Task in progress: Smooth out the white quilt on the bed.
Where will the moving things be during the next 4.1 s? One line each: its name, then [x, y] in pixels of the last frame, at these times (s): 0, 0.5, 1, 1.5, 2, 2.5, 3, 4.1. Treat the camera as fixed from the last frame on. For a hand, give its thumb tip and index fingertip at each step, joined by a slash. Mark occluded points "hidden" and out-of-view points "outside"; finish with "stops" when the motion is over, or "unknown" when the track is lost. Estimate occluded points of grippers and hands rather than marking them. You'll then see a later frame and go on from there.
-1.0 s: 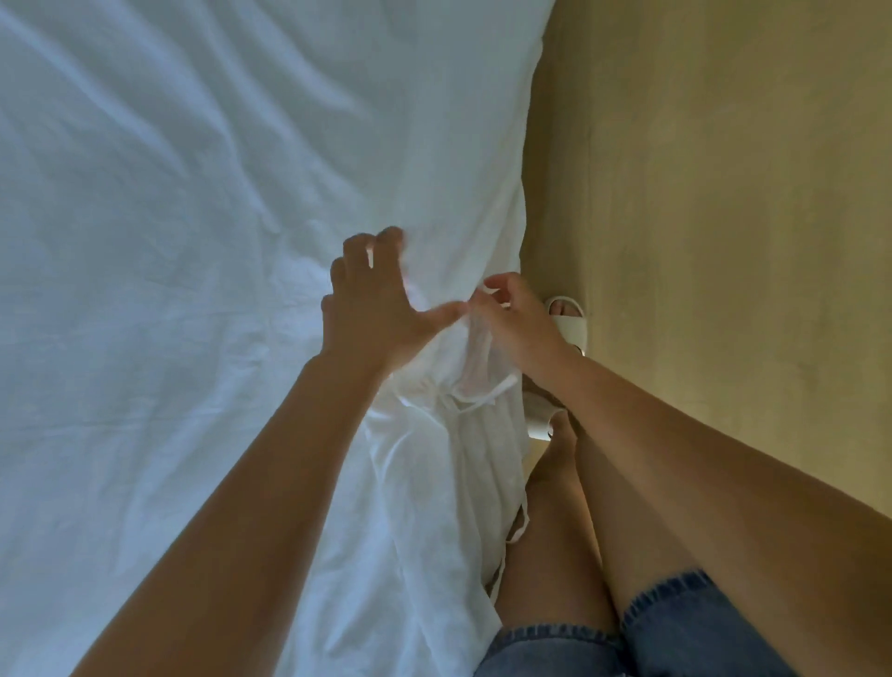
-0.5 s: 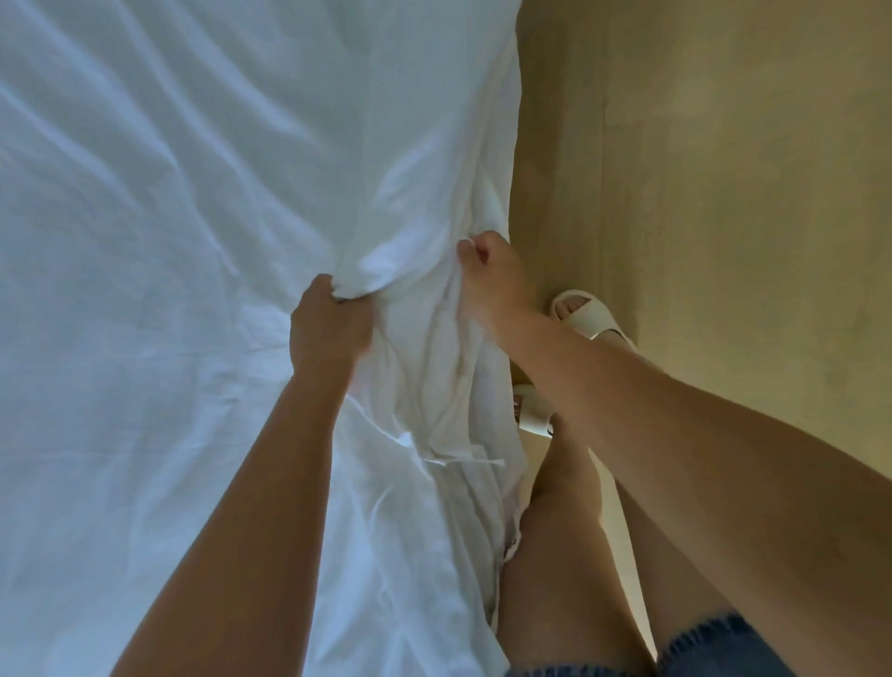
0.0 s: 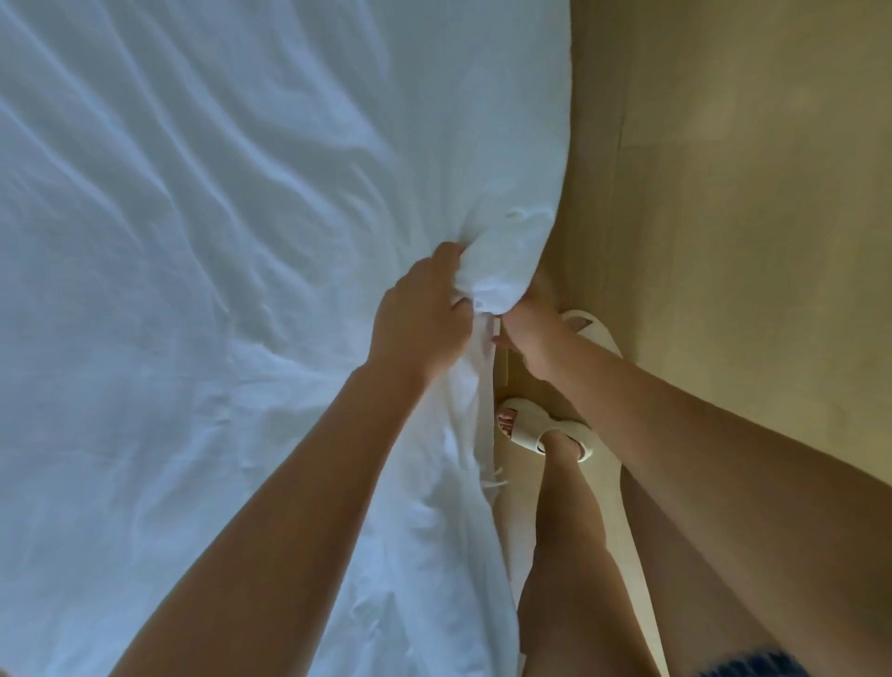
white quilt: [272, 286] [312, 285] [347, 366] [368, 459] [375, 539] [371, 593] [384, 601] [365, 208]
left hand: [449, 289]/[453, 250] [509, 305]/[486, 275] [509, 397]/[476, 358] [493, 475]/[446, 435] [479, 602]/[448, 579] [475, 651]/[450, 632] outside/[485, 653] [540, 187]/[477, 140]
right hand: [483, 279]/[475, 284] [558, 285]/[553, 273] [541, 283]/[547, 287] [521, 386]/[519, 397] [473, 512]/[499, 491] [471, 588]/[483, 544] [508, 635]/[473, 617] [656, 26]/outside

